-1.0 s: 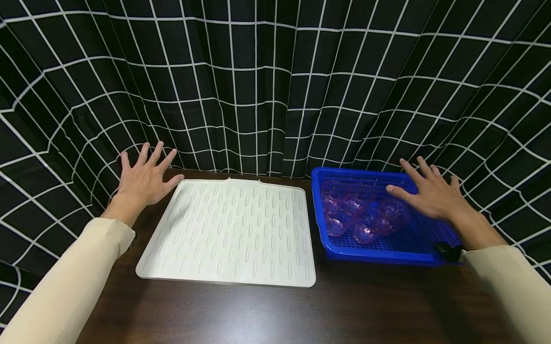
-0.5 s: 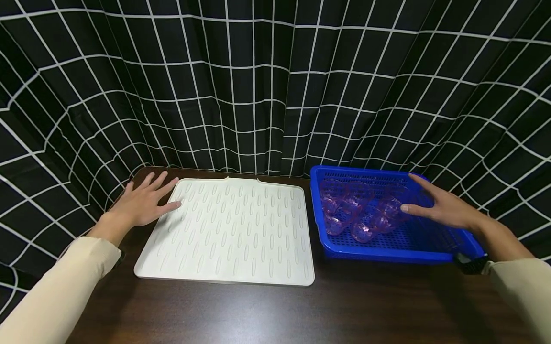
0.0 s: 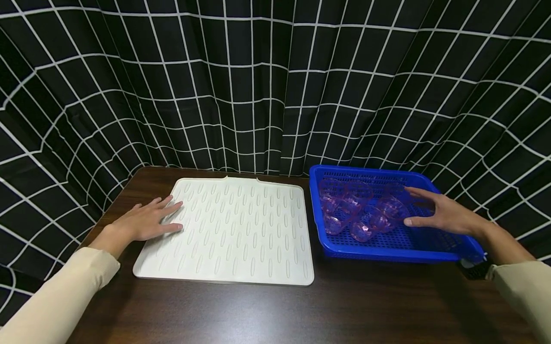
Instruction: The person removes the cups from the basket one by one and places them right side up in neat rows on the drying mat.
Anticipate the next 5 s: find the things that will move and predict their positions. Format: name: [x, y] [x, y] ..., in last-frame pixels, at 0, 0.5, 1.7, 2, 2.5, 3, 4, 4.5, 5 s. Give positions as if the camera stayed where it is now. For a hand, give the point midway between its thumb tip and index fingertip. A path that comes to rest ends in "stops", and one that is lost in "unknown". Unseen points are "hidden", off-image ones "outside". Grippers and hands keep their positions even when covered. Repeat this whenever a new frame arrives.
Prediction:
clear pink plastic cup: [389, 218] [389, 218] [389, 218] [389, 218] [389, 218] [395, 217] [397, 196] [382, 185] [358, 181]
right hand: [411, 204] [405, 210] [409, 217] [405, 212] [403, 209] [406, 208] [413, 188] [399, 178] [374, 175]

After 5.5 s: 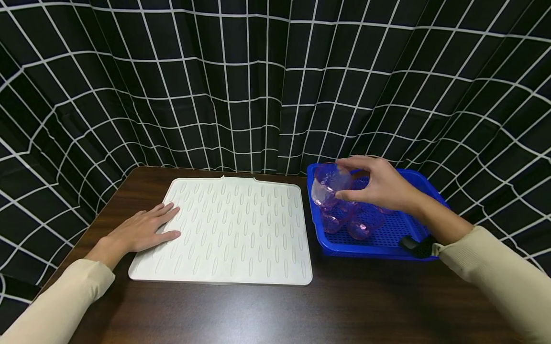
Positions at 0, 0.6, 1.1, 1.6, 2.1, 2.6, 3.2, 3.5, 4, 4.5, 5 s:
clear pink plastic cup: [331, 185] [286, 212] [272, 239] [279, 244] stops
right hand: [342, 179] [295, 208] [280, 234] [286, 240] [292, 233] [328, 187] [377, 170] [390, 170] [399, 180] [402, 188] [400, 186]

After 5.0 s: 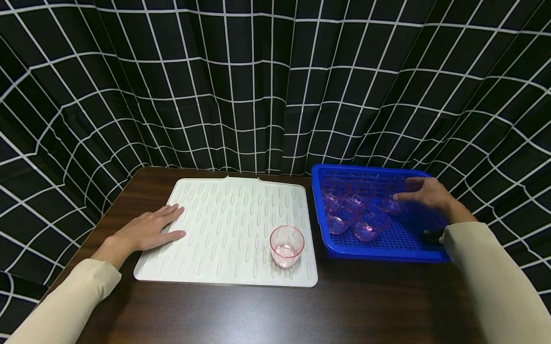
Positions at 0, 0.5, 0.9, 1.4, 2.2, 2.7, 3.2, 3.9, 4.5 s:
clear pink plastic cup: [397, 198] [394, 186] [383, 174] [355, 175] [313, 183] [297, 194] [289, 204] [281, 210] [283, 210]
right hand: [407, 187] [402, 174] [390, 166] [361, 167] [318, 177] [302, 188] [291, 204] [286, 203] [285, 195]

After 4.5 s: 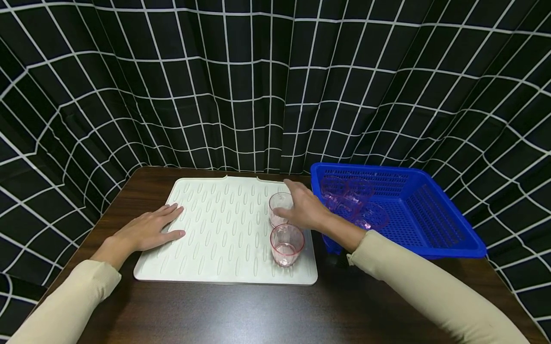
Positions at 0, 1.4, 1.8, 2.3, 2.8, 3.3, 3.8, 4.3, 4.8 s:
clear pink plastic cup: [371, 219] [371, 219] [371, 219] [371, 219] [371, 219] [371, 219] [373, 210] [377, 198] [360, 177]
right hand: [285, 194] [359, 189] [370, 201] [373, 208] [375, 213] [376, 214] [380, 206] [386, 189] [370, 171]

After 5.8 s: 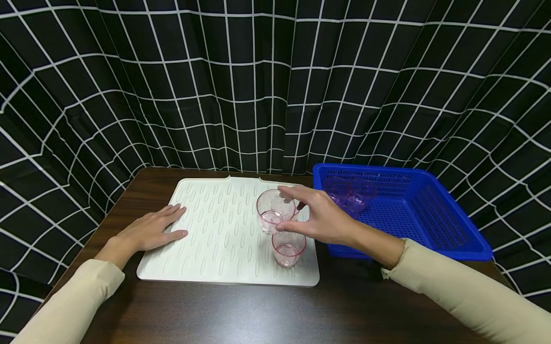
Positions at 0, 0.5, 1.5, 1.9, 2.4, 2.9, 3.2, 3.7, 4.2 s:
clear pink plastic cup: [275, 210] [247, 232] [245, 243] stops
right hand: [283, 208] [253, 228] [248, 233] [276, 189] [335, 165] [362, 172] [365, 182] [364, 184] [368, 188]

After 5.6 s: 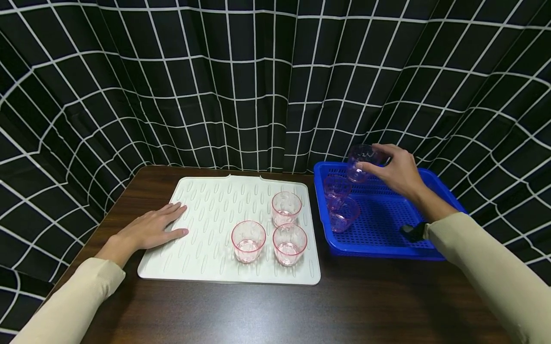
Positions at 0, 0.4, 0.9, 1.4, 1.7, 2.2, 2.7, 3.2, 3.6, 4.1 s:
clear pink plastic cup: [362, 163] [341, 160] [297, 167] [260, 180] [252, 184] [247, 190] [247, 199] stops
right hand: [371, 154] [348, 152] [303, 160] [266, 174] [257, 178] [251, 183] [251, 189] [250, 192] [253, 182] [298, 176]

